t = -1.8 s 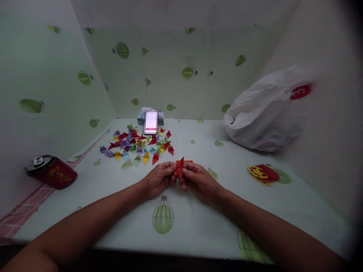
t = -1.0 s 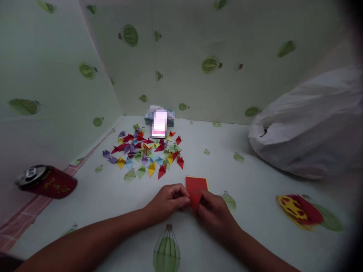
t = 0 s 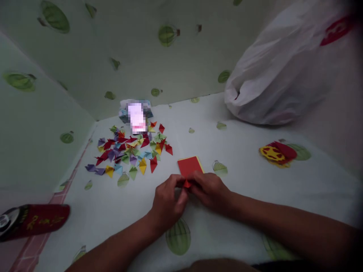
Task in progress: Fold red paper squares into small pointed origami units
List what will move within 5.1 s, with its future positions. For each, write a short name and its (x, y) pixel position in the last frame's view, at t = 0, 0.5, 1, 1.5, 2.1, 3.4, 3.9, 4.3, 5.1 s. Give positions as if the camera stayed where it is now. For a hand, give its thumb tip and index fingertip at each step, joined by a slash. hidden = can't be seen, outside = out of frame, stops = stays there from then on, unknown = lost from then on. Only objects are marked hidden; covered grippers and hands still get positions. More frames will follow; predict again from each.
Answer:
folded red paper square: (187, 184) (191, 184) (192, 182) (187, 189) (192, 191) (190, 186) (186, 177) stops
left hand: (185, 190)/(187, 183) (183, 188)/(187, 195) (183, 188)/(186, 188) (185, 181)/(186, 185) (187, 183)/(186, 191) (186, 182)/(182, 187) (183, 178)/(180, 182) (186, 181)/(183, 184) (186, 181)/(181, 184)
right hand: (192, 183)/(190, 188) (198, 184)/(193, 184) (200, 180)/(191, 181) (189, 189)/(185, 190) (193, 185)/(186, 184) (193, 182)/(185, 175) (189, 178)/(187, 172) (187, 179)/(189, 179) (190, 173)/(192, 177)

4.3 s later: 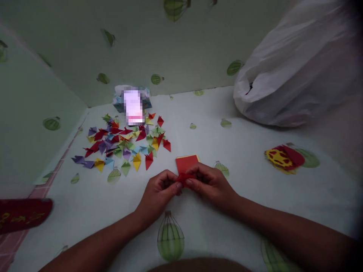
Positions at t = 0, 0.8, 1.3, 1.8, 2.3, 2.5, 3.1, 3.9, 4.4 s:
folded red paper square: (183, 179) (182, 177) (182, 180) (181, 179) (182, 183) (182, 184) (182, 191) (183, 194) (183, 197)
left hand: (184, 183)/(180, 185) (184, 183)/(178, 185) (180, 178)/(183, 185) (183, 182)/(182, 175) (177, 176)/(180, 182) (180, 179)/(179, 179) (182, 183)/(179, 189) stops
right hand: (185, 181)/(187, 181) (189, 175)/(191, 179) (189, 178)/(192, 184) (188, 180)/(191, 185) (187, 181)/(191, 187) (186, 183)/(191, 189) (184, 186)/(188, 192) (183, 188)/(184, 195) (183, 190)/(187, 195)

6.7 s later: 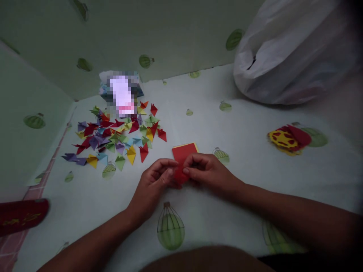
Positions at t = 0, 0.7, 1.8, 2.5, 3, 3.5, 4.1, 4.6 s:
left hand: (176, 168)/(178, 167) (178, 174)/(175, 176) (179, 177)/(176, 175) (180, 172)/(176, 181) (184, 179)/(174, 188) (182, 176)/(175, 180) (186, 181)/(177, 188) (181, 175)/(179, 185)
right hand: (181, 171)/(188, 174) (183, 174)/(189, 178) (183, 172)/(189, 179) (183, 171)/(189, 178) (184, 175)/(189, 183) (183, 173)/(190, 180) (182, 176)/(189, 183) (182, 170)/(191, 177)

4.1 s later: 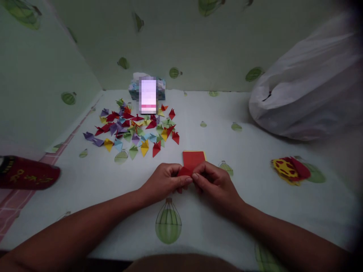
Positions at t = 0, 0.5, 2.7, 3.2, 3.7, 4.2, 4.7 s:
left hand: (196, 180)/(185, 185) (192, 173)/(187, 182) (167, 269)/(161, 266) (192, 228)/(189, 207) outside (153, 149)/(154, 142) (153, 149)/(157, 151)
right hand: (192, 175)/(197, 182) (194, 169)/(200, 178) (190, 180)/(195, 183) (193, 178)/(197, 181) (191, 173)/(195, 176) stops

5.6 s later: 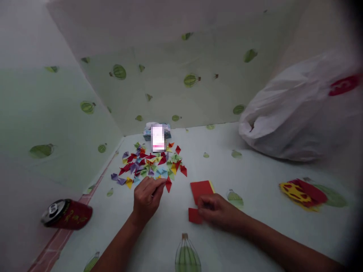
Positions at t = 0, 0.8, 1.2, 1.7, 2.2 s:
folded red paper square: (195, 215) (197, 225) (199, 225) (200, 228) (199, 221)
left hand: (163, 183)/(166, 182) (154, 211)/(157, 206) (146, 218)/(147, 212) (145, 215)/(147, 209) (148, 212)/(148, 207)
right hand: (199, 213)/(205, 215) (200, 223)/(206, 220) (202, 225)/(207, 220) (203, 229)/(207, 220) (199, 219)/(205, 217)

